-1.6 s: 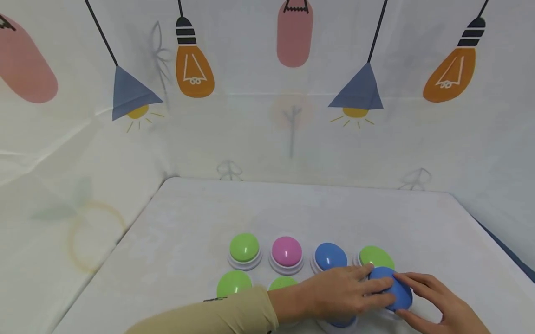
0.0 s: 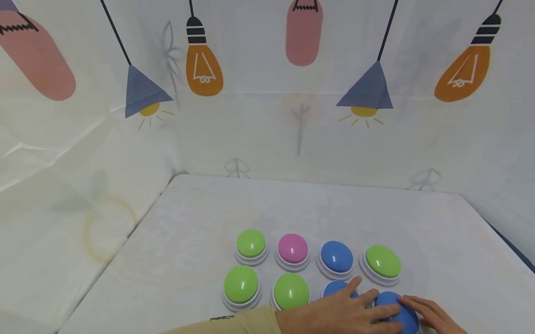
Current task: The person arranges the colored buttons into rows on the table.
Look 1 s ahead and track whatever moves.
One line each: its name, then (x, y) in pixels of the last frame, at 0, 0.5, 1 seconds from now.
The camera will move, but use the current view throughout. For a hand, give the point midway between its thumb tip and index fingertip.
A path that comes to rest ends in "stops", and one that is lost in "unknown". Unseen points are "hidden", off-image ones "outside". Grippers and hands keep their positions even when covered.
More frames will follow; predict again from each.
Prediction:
left hand: outside outside (355, 315)
right hand: (404, 327) (405, 323) (402, 301)

